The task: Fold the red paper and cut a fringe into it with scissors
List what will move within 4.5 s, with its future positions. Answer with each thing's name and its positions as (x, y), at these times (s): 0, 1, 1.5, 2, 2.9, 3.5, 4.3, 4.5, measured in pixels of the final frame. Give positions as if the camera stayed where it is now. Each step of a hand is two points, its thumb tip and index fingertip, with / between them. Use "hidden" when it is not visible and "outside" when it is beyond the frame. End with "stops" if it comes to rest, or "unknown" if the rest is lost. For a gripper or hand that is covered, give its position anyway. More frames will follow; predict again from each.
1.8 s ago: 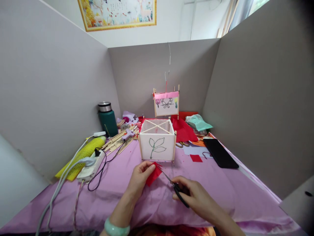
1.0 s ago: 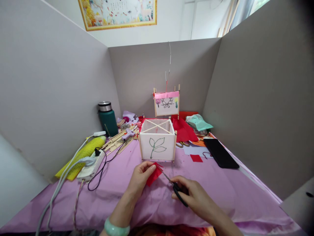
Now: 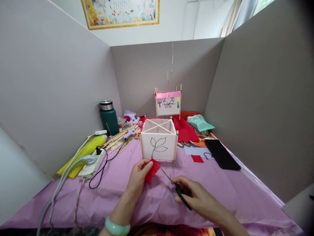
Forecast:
left hand: (153, 162)/(154, 164) (155, 164)/(155, 167) (155, 164)/(155, 166) (156, 165)/(155, 167) stops

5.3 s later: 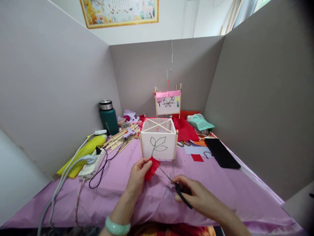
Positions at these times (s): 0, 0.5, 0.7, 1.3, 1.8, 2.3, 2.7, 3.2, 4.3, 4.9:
right hand: (175, 198)/(173, 189) (175, 196)/(173, 189) (174, 196)/(172, 188) (174, 196)/(173, 189) (174, 195)/(173, 189) (174, 195)/(171, 187) (173, 194)/(171, 188) (173, 193)/(172, 187) stops

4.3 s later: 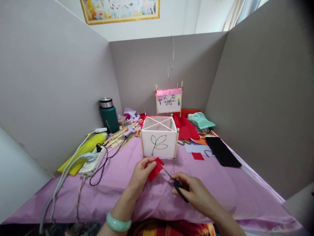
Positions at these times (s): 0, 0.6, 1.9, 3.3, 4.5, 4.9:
black-handled scissors: (175, 182) (175, 181) (175, 184) (179, 182) (168, 166) (168, 166)
right hand: (172, 189)/(172, 184) (172, 190)/(171, 184) (175, 197)/(172, 188) (175, 188)/(174, 179) (161, 167)/(165, 161) (161, 166)/(165, 160)

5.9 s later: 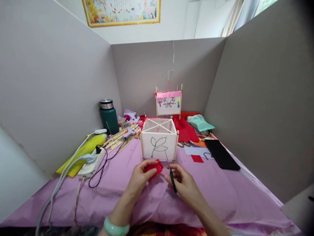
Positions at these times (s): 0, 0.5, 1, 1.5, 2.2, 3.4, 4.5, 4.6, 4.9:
black-handled scissors: (171, 173) (177, 189) (174, 187) (175, 186) stops
right hand: (166, 176)/(167, 170) (177, 203)/(178, 196) (172, 197)/(173, 192) (172, 196)/(172, 190) (171, 195)/(172, 188) stops

